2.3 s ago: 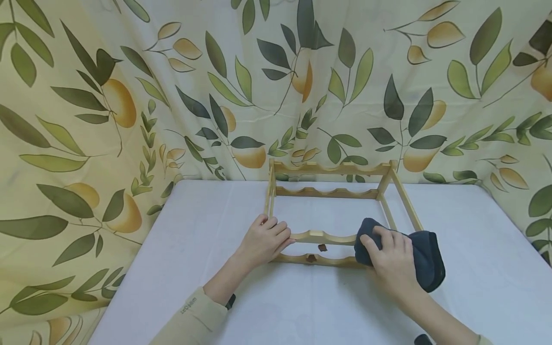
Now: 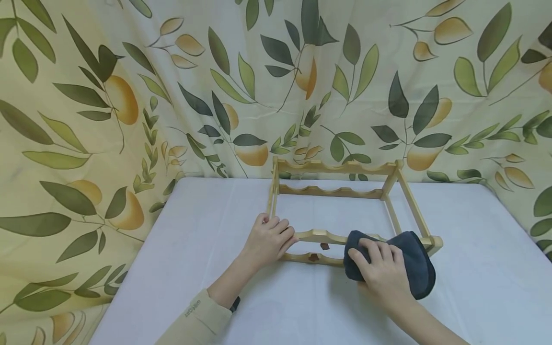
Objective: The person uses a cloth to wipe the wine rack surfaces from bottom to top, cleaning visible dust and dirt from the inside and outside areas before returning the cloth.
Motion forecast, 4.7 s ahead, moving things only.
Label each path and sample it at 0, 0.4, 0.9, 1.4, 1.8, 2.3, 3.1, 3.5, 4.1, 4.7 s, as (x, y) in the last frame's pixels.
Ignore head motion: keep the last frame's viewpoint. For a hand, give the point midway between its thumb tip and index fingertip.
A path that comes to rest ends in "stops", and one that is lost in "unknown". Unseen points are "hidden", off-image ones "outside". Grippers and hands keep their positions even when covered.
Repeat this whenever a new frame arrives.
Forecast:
dark blue cloth: (391, 262) (413, 262) (391, 262) (400, 259) (407, 255) (393, 255) (365, 272) (339, 265) (335, 264) (332, 265)
right hand: (368, 261) (386, 259) (367, 258) (378, 255) (382, 252) (373, 253) (346, 276) (319, 268) (313, 264) (313, 262)

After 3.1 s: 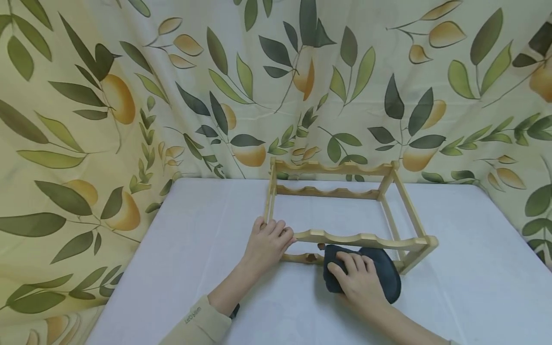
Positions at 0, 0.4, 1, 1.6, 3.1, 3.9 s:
dark blue cloth: (362, 271) (336, 265) (332, 264) (329, 264) (349, 266) (334, 265)
right hand: (343, 275) (317, 267) (310, 264) (310, 262) (327, 263) (314, 264)

